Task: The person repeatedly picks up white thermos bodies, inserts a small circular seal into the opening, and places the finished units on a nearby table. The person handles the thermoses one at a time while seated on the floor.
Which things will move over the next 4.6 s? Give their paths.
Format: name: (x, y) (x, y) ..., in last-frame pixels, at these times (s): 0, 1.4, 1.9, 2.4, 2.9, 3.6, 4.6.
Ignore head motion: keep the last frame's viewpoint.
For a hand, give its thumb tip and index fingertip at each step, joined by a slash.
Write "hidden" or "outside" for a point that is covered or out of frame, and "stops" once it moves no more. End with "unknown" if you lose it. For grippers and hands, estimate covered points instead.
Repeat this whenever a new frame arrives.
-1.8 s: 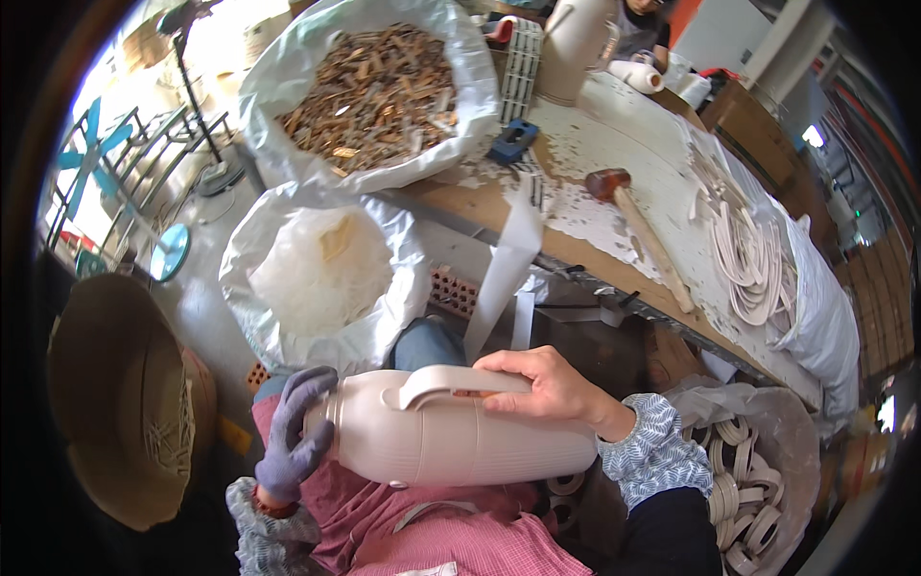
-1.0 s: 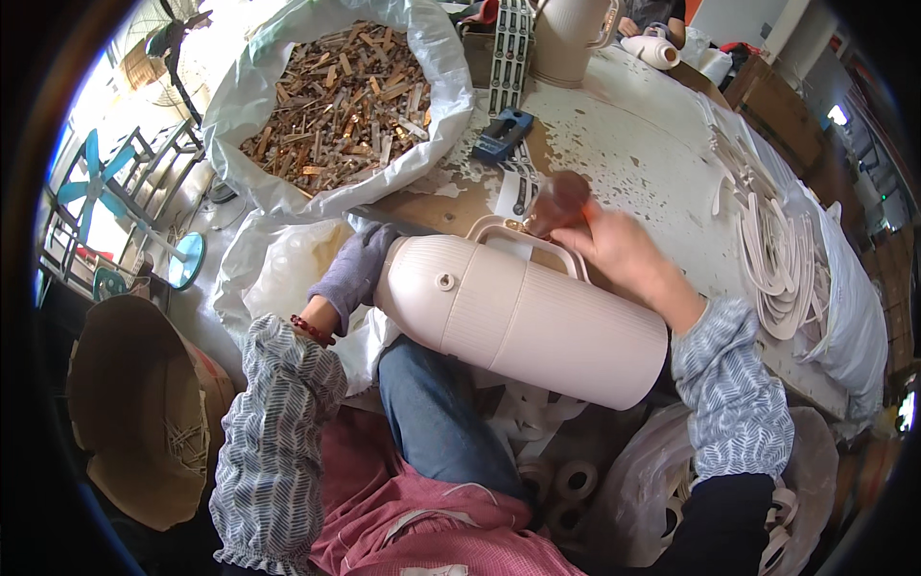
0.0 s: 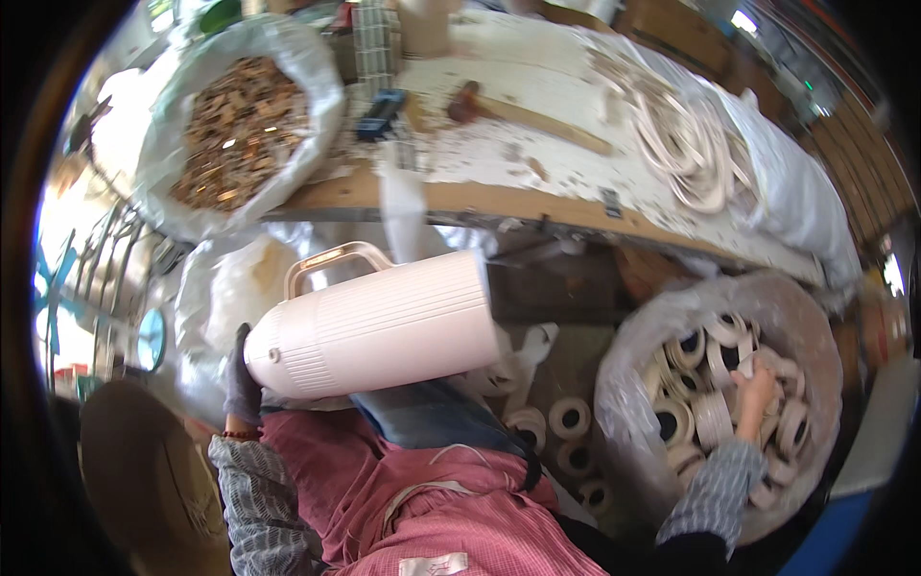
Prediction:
pale pink thermos body: (374, 328) (172, 471) (264, 482) (259, 426) (333, 510) (333, 510) (263, 513)
round pink thermos base cap: (751, 369) (119, 302) (396, 424) hidden hidden hidden hidden
pink U-shaped carry handle: hidden hidden hidden (664, 146) (589, 81) (279, 303) (126, 499)
copper handle trim strip: (328, 256) hidden hidden (264, 353) hidden hidden (237, 401)
left hand: (241, 329)/(259, 322) (196, 543)/(185, 524) (167, 530)/(144, 503) (213, 441)/(189, 424) (347, 420)/(337, 382) (255, 453)/(266, 418) (156, 484)/(155, 447)
right hand: (735, 369)/(756, 356) (142, 342)/(147, 318) (324, 385)/(330, 384) (684, 161)/(689, 162) (619, 140)/(603, 119) (355, 389)/(333, 377) (255, 388)/(213, 333)

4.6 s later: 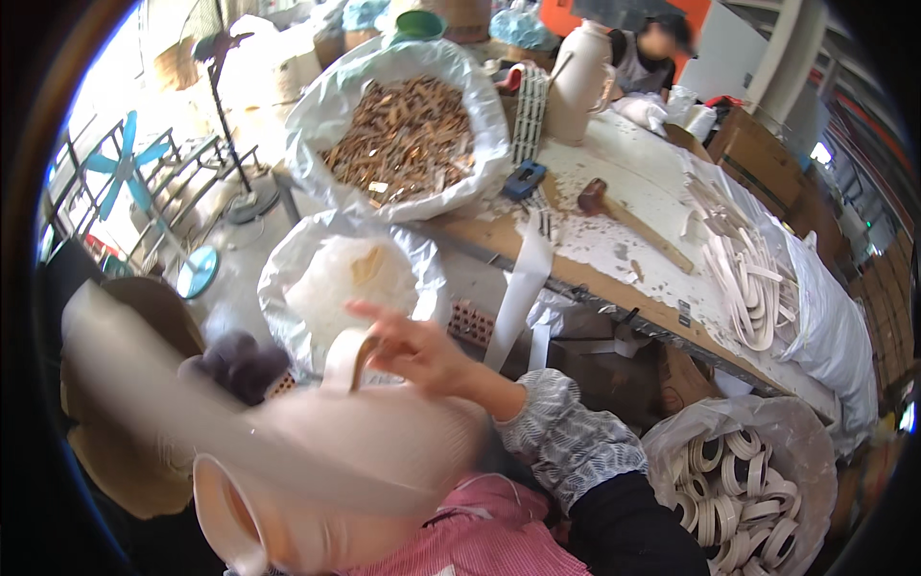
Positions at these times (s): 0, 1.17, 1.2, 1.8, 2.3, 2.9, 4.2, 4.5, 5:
pale pink thermos body: (345, 468) (654, 146) stops
pale pink thermos body: outside outside outside outside (299, 438) (349, 418) (334, 451) (222, 435) (180, 439)
small black label sticker: hidden hidden hidden (494, 265) (312, 309) (378, 391) hidden hidden hidden
left hand: (212, 391)/(235, 357) outside outside outside (377, 571)/(386, 562) (312, 374)/(299, 337) (254, 445)/(223, 387) (139, 431)/(137, 418) (179, 489)/(168, 490)
right hand: (384, 357)/(368, 292) (578, 212)/(575, 204) (589, 214)/(587, 206) (492, 265)/(490, 261) (341, 336)/(337, 317) (387, 382)/(389, 373) (369, 376)/(364, 369) (324, 450)/(310, 431) (400, 310)/(401, 308)

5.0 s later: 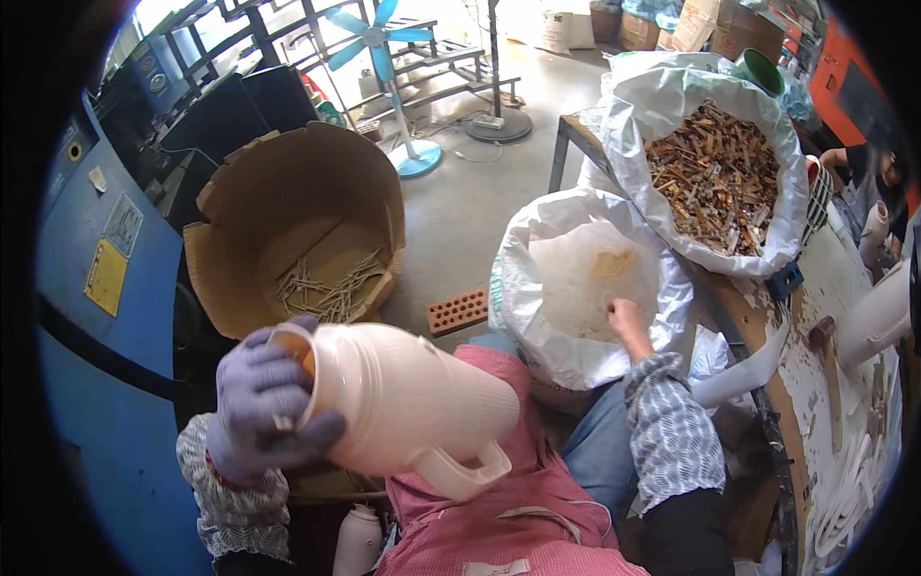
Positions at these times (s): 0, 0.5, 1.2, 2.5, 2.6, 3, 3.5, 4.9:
pale pink thermos body: (403, 400) (332, 250) (615, 379) (602, 385) (599, 387) (563, 349) (563, 460) (560, 488)
copper handle trim strip: hidden hidden hidden hidden hidden (722, 240) (672, 246) (568, 428)
translucent ring seal: (610, 310) (658, 335) (674, 376) hidden hidden hidden hidden hidden
left hand: (327, 414)/(307, 405) (310, 264)/(290, 245) (658, 416)/(704, 339) (654, 434)/(701, 383) (655, 438)/(703, 389) (468, 363)/(429, 259) (549, 476)/(565, 426) (549, 430)/(543, 424)
right hand: (608, 313)/(608, 311) (640, 339)/(645, 343) (671, 402)/(671, 390) (659, 418)/(659, 417) (654, 426)/(658, 424) (724, 242)/(716, 232) (679, 243)/(673, 230) (627, 317)/(632, 311)

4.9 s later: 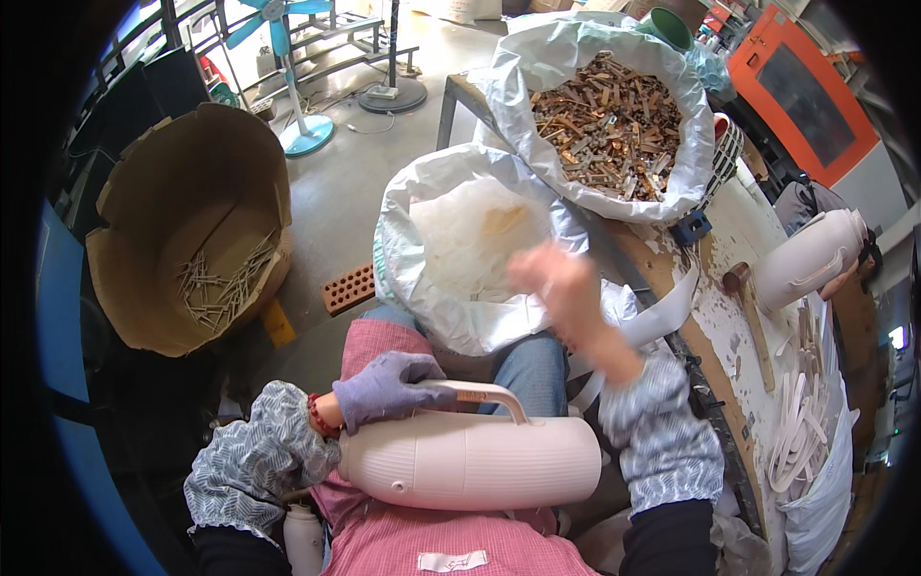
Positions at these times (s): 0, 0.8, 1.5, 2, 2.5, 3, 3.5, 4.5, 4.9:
pale pink thermos body: (469, 459) (466, 445) (440, 448) (480, 443) (649, 367) (620, 366) (597, 340) (331, 318) (414, 343)
wooden-handled mallet: (750, 317) (750, 317) (750, 317) (750, 317) (755, 329) (708, 313) (760, 341) stops
round pink thermos base cap: hidden hidden hidden hidden hidden hidden outside (494, 483) (555, 318)
copper handle trim strip: (469, 395) (448, 449) (430, 495) (600, 396) (698, 310) (666, 300) (635, 264) (272, 252) (349, 269)
left hand: (448, 399)/(443, 392) (423, 400)/(444, 368) (411, 520)/(410, 483) (440, 483)/(449, 442) (590, 271)/(599, 255) (561, 263)/(584, 237) (552, 252)/(553, 233) (208, 346)/(220, 337) (272, 356)/(286, 349)
right hand: (518, 272)/(522, 265) (468, 359)/(461, 354) (447, 507)/(442, 492) (483, 488)/(481, 450) (732, 297)/(750, 284) (706, 313)/(716, 309) (673, 575)/(697, 574) (523, 489)/(499, 466) (546, 357)/(563, 318)

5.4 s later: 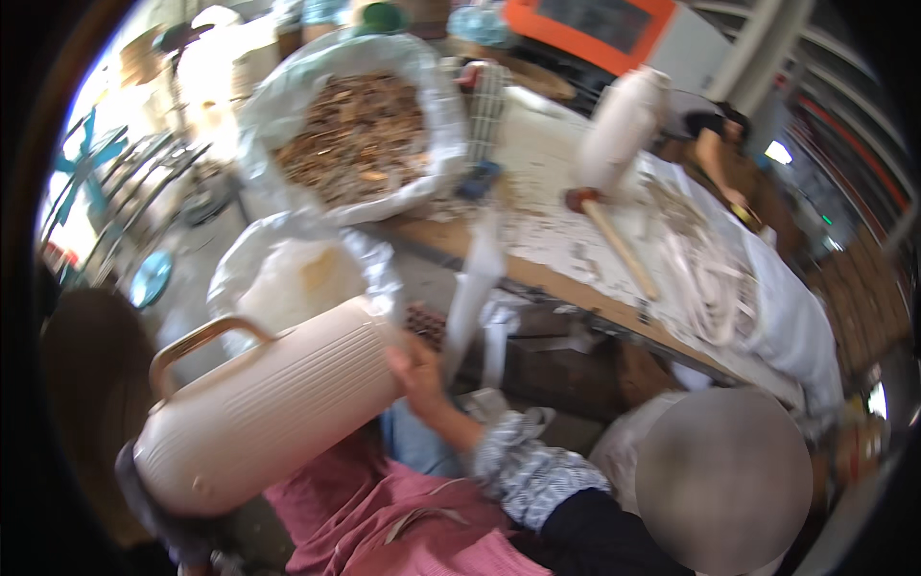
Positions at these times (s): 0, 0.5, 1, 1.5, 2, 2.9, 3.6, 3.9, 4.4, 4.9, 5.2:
pale pink thermos body: (271, 410) (294, 421) (334, 448) (408, 485) (408, 485) (373, 515) (482, 229) (694, 175) (613, 144) stops
round pink thermos base cap: (383, 343) (365, 363) (441, 481) hidden hidden hidden hidden hidden hidden hidden hidden
pink U-shaped carry handle: hidden hidden hidden (690, 331) (431, 311) (285, 398) (472, 397) (664, 164) (601, 126) hidden hidden
copper handle trim strip: (199, 337) (275, 358) (370, 377) (387, 423) hidden hidden hidden hidden hidden hidden hidden
left hand: (179, 474)/(146, 436) (224, 474)/(225, 448) (216, 445)/(211, 399) (440, 536)/(465, 504) (353, 436)/(354, 422) (321, 488)/(335, 484) (270, 444)/(278, 421) (284, 450)/(285, 415) (321, 429)/(313, 389) (264, 472)/(259, 454) outside
right hand: (389, 350)/(384, 330) (377, 448)/(373, 410) (647, 336)/(659, 324) (690, 315)/(680, 313) (459, 392)/(433, 385) (401, 435)/(382, 429) (559, 197)/(556, 171) (724, 181)/(746, 175) (592, 171)/(599, 151) (509, 229)/(505, 217) (558, 209)/(557, 202)

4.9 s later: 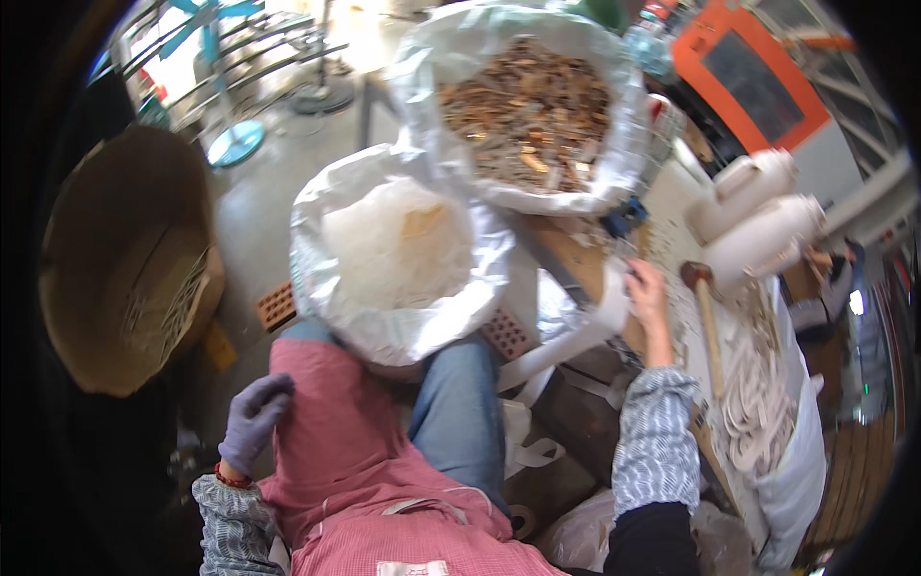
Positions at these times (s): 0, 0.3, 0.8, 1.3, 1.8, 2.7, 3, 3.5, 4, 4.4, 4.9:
pale pink thermos body: hidden (278, 558) (245, 553) (180, 533) (321, 429) (320, 425) (321, 433) (361, 455) (181, 463) (138, 474) hidden
translucent ring seal: hidden hidden hidden hidden hidden hidden hidden hidden hidden (433, 264) (450, 257)
small black label sticker: (633, 272) (637, 274) (643, 277) (565, 338) (361, 464) (338, 412) (339, 413) (349, 471) hidden hidden hidden
left hand: (278, 404)/(280, 383) (234, 543)/(230, 539) (286, 549)/(278, 543) (161, 504)/(155, 506) (233, 248)/(228, 245) (316, 382)/(315, 325) (323, 415)/(312, 324) (259, 392)/(261, 310) (93, 445)/(89, 424) (120, 497)/(119, 490) unknown
right hand: (622, 275)/(624, 261) (667, 273)/(668, 266) (660, 276)/(662, 272) (426, 331)/(417, 306) (377, 458)/(376, 444) (355, 401)/(358, 396) (358, 400)/(363, 397) (424, 369)/(424, 360) (312, 416)/(298, 398) (431, 280)/(421, 271) (456, 264)/(454, 270)

